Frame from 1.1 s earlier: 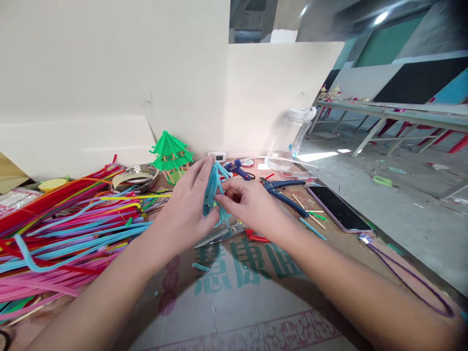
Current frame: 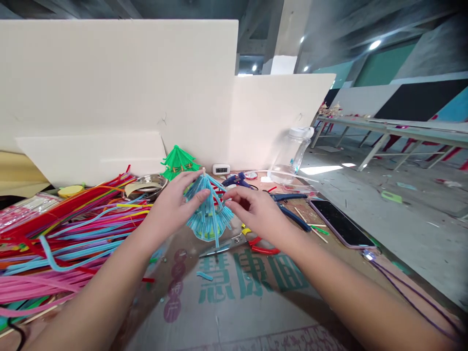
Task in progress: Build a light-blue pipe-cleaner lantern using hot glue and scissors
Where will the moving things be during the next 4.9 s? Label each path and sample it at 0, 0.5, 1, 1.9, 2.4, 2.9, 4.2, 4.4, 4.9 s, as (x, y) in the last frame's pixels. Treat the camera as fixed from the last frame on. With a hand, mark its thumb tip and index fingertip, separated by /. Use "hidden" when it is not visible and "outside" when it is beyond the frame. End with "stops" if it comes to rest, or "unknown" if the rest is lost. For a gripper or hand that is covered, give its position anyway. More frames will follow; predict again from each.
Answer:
light-blue pipe-cleaner lantern: (209, 208) (215, 212) (217, 213) (205, 213) (205, 212) (206, 212) stops
left hand: (210, 190)/(206, 173) (217, 197)/(216, 178) (217, 196)/(217, 177) (205, 190)/(206, 176) (207, 196)/(205, 174) (213, 204)/(207, 173) (209, 193)/(210, 174) (196, 179)/(201, 179) (198, 188)/(196, 193)
right hand: (228, 202)/(222, 203) (228, 204)/(220, 207) (231, 202)/(224, 205) (212, 219)/(222, 228) (210, 223)/(210, 234) (209, 223)/(211, 234) (224, 202)/(226, 203) (222, 206)/(220, 202) (225, 205)/(223, 206)

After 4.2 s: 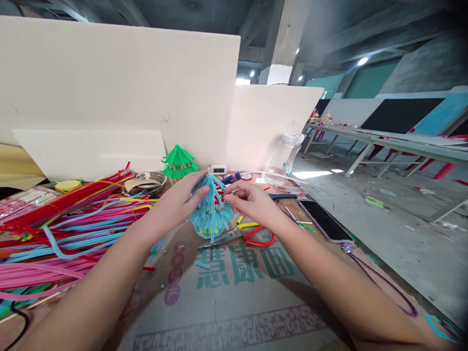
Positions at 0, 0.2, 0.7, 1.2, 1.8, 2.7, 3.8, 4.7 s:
red and yellow handled scissors: (237, 234) (237, 234) (237, 234) (237, 234) (237, 234) (237, 234) (236, 243) (264, 235)
left hand: (210, 187)/(210, 171) (199, 175)/(202, 176) (200, 183)/(197, 188) (211, 201)/(206, 168) (213, 205)/(212, 177) (211, 190)/(211, 176) (207, 186)/(210, 173) (211, 189)/(212, 173)
right hand: (223, 197)/(224, 198) (221, 200)/(218, 197) (223, 199)/(221, 200) (222, 200)/(215, 198) (221, 202)/(217, 209) (231, 191)/(231, 202) (253, 240)/(238, 234) (272, 253)/(260, 238)

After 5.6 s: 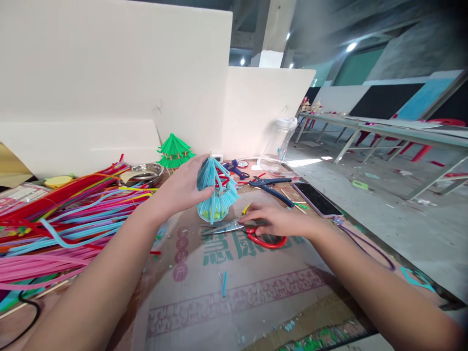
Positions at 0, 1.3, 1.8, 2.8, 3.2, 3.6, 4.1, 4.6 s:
left hand: (212, 188)/(210, 155) (218, 194)/(218, 160) (217, 195)/(220, 160) (214, 191)/(214, 159) (215, 188)/(208, 155) (219, 171)/(217, 156) (216, 168)/(213, 171) (198, 153)/(196, 165)
right hand: (255, 233)/(240, 224) (223, 192)/(224, 195) (223, 194)/(225, 197) (240, 169)/(247, 175) (251, 156)/(254, 171) (235, 165)/(239, 180) (232, 168)/(217, 185) (234, 167)/(234, 173)

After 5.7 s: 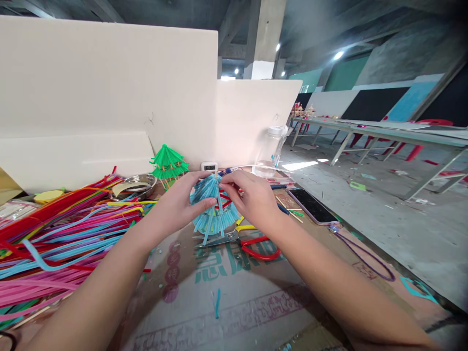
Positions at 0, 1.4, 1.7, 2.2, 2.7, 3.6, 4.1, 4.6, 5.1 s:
light-blue pipe-cleaner lantern: (214, 206) (203, 204) stops
left hand: (216, 200)/(211, 174) (201, 186)/(202, 173) (200, 186)/(202, 173) (196, 182)/(198, 172) (199, 184)/(201, 172) (200, 186)/(201, 173) (199, 185)/(201, 172) (200, 186)/(202, 174) (200, 187)/(201, 176)
right hand: (224, 184)/(221, 187) (210, 206)/(211, 207) (226, 189)/(220, 193) (217, 199)/(214, 195) (210, 202)/(207, 200) (212, 196)/(212, 196) (223, 185)/(225, 192) (220, 190)/(223, 193) (211, 204)/(209, 201)

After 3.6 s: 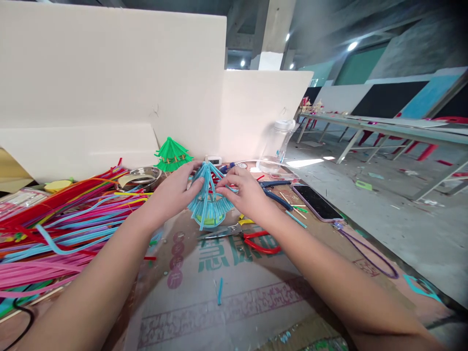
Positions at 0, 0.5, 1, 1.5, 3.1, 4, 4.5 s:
light-blue pipe-cleaner lantern: (209, 196) (210, 195) (210, 196) (208, 196) (207, 197) (205, 199) (197, 198)
right hand: (217, 188)/(217, 189) (229, 177)/(230, 185) (226, 183)/(228, 186) (216, 197)/(214, 194) (217, 195)/(215, 193) (273, 160)/(269, 161) (249, 192)/(245, 184)

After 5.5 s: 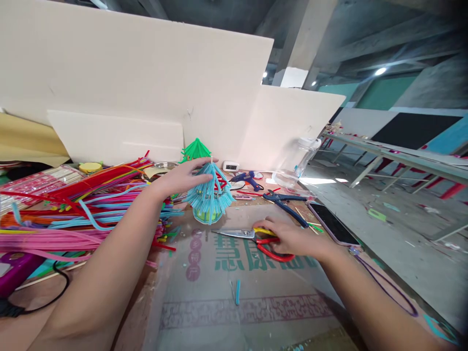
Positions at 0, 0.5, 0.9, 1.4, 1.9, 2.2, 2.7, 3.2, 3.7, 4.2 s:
red and yellow handled scissors: (251, 235) (265, 222) (263, 207) (254, 212) (253, 212) (252, 213) (251, 211) (253, 216) (249, 222) (248, 222)
left hand: (214, 177)/(218, 160) (214, 190)/(218, 160) (218, 183)/(222, 161) (225, 186)/(228, 165) (224, 187)/(228, 165) (224, 188)/(229, 165) (224, 186)/(227, 164) (219, 179)/(222, 160) (212, 191)/(216, 157) (212, 189)/(218, 157)
right hand: (278, 246)/(254, 230) (276, 246)/(263, 226) (270, 224)/(264, 212) (260, 229)/(259, 219) (259, 226)/(256, 220) (258, 228)/(254, 219) (256, 226)/(255, 221) (264, 233)/(252, 217) (259, 235)/(246, 220) (254, 226)/(247, 222)

